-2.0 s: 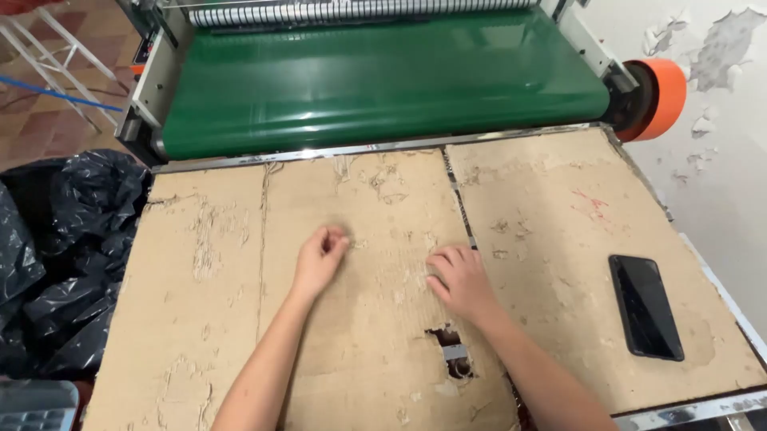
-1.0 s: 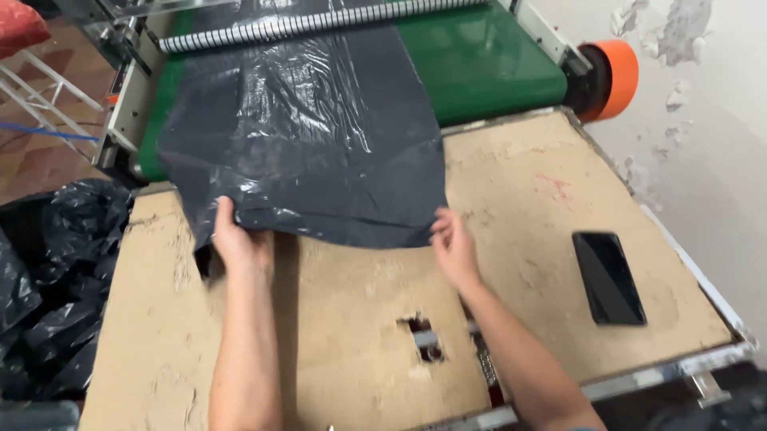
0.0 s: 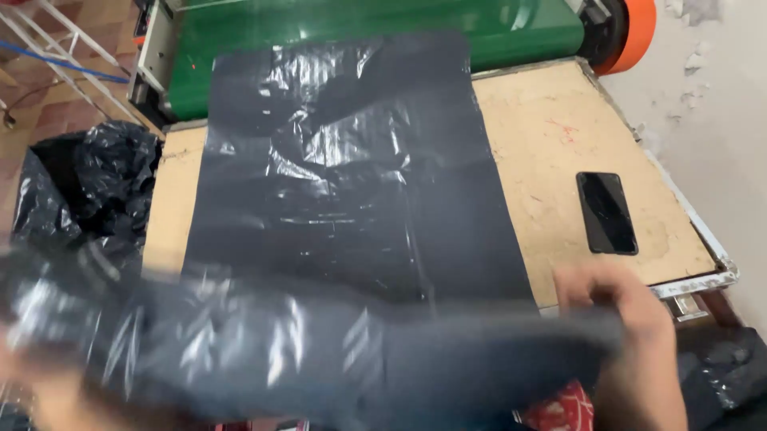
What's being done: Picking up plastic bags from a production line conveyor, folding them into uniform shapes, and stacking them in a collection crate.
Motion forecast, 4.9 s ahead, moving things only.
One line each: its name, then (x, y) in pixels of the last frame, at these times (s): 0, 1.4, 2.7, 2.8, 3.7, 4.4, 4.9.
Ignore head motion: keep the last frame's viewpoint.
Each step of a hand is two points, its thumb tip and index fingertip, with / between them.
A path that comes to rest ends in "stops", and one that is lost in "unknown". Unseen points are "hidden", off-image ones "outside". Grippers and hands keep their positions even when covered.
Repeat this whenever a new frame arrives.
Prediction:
black plastic bag: (342, 257) (353, 230) (347, 204) (351, 201) (344, 211) (367, 266) (358, 257)
right hand: (570, 295)/(602, 305) (541, 291)/(554, 272) (385, 145)/(386, 125) (363, 192)/(362, 168) (437, 101)/(451, 87) (486, 159)/(484, 159) (393, 157)/(389, 144)

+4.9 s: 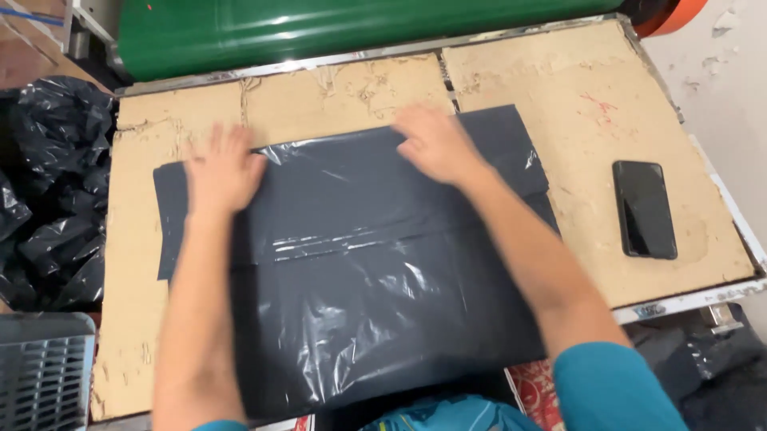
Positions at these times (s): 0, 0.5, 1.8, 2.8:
black plastic bag: (366, 257) (371, 258) (343, 230) (346, 300)
left hand: (255, 159)/(245, 134) (207, 164)/(201, 153) (365, 226)/(354, 190) (327, 382)/(304, 379)
right hand: (408, 142)/(403, 125) (469, 120)/(467, 113) (330, 215)/(335, 182) (321, 400)/(319, 365)

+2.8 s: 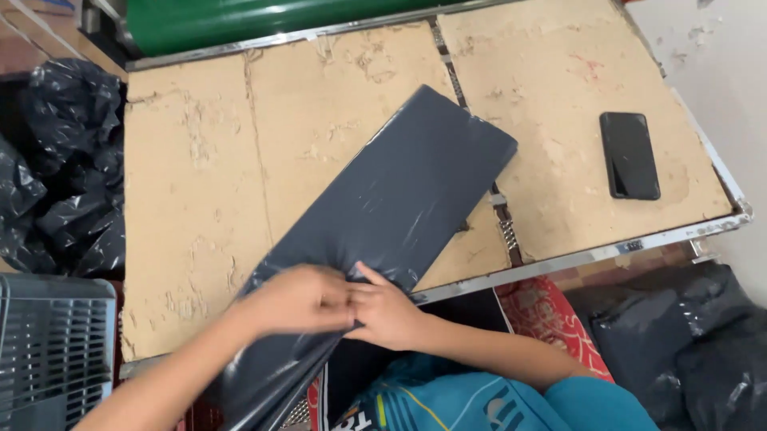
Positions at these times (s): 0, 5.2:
black plastic bag: (360, 245) outside
left hand: (346, 315)/(325, 315) outside
right hand: (341, 335)/(336, 307) (430, 138)/(418, 118)

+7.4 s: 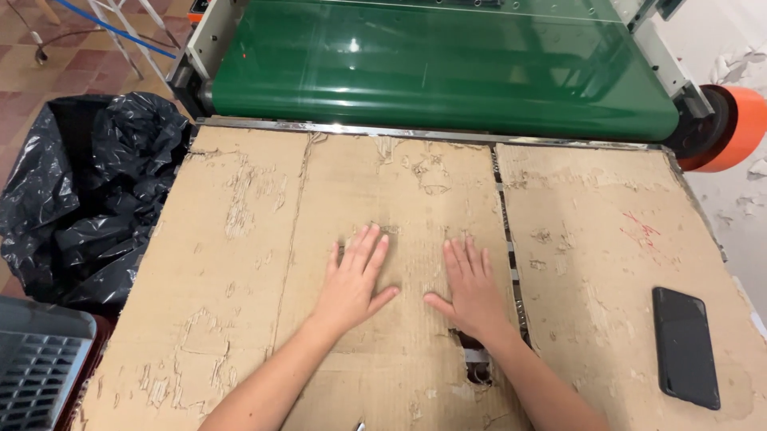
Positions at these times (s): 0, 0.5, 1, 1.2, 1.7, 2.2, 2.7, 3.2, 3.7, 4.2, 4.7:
black plastic bag: outside outside outside outside outside outside outside outside (417, 69) (527, 257) hidden
left hand: (396, 292)/(388, 239) (393, 293)/(386, 253) (392, 291)/(385, 256) (391, 291)/(385, 258) (391, 291)/(384, 259) (390, 290)/(385, 259) (391, 286)/(385, 256) (378, 145)/(375, 150) (332, 129)/(341, 132) (255, 250)/(258, 244) outside
right hand: (420, 299)/(444, 245) (422, 298)/(441, 250) (422, 296)/(444, 255) (423, 296)/(443, 256) (423, 295)/(443, 255) (424, 294)/(443, 254) (425, 292)/(442, 254) (424, 283)/(442, 246) (428, 284)/(444, 249) (549, 256)/(604, 224) outside

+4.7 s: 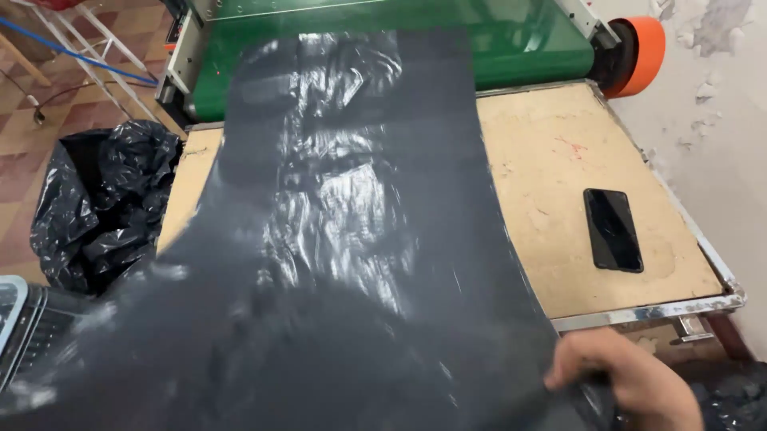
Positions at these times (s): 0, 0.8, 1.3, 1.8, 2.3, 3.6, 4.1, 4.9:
black plastic bag: (342, 251) (354, 170) (358, 184) (365, 229) (361, 211) (374, 247) (364, 254) (338, 188)
left hand: (55, 368)/(63, 342) (208, 266)/(191, 291) (205, 290)/(202, 307) (238, 321)/(214, 303) (360, 199)/(347, 177) (216, 176)/(230, 190) (351, 192)/(339, 168) (177, 166)/(164, 162)
right hand: (576, 396)/(558, 388) (512, 226)/(517, 223) (544, 259)/(549, 274) (537, 287)/(556, 273) (448, 142)/(461, 128) (510, 187)/(502, 186) (363, 211)/(364, 178) (515, 135)/(515, 132)

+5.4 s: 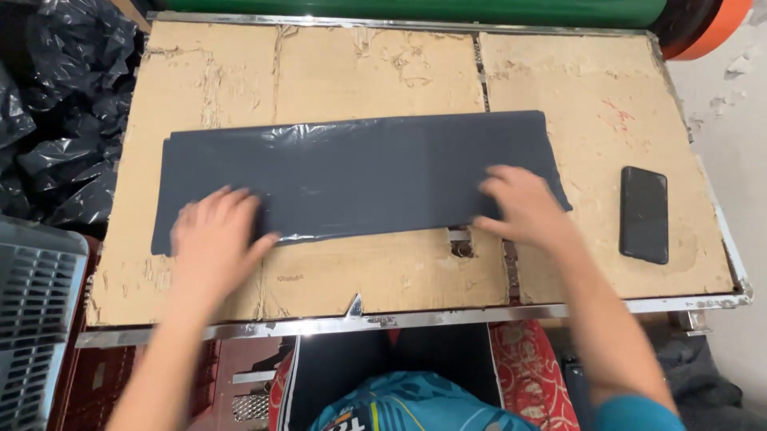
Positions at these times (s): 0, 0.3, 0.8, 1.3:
black plastic bag: (360, 180) (357, 182) (371, 179) (380, 227)
left hand: (272, 238)/(258, 200) (387, 173)/(374, 139) (237, 238)/(201, 196) (324, 343)/(288, 335)
right hand: (478, 220)/(484, 189) (366, 161)/(377, 129) (499, 148)/(525, 123) (347, 324)/(338, 284)

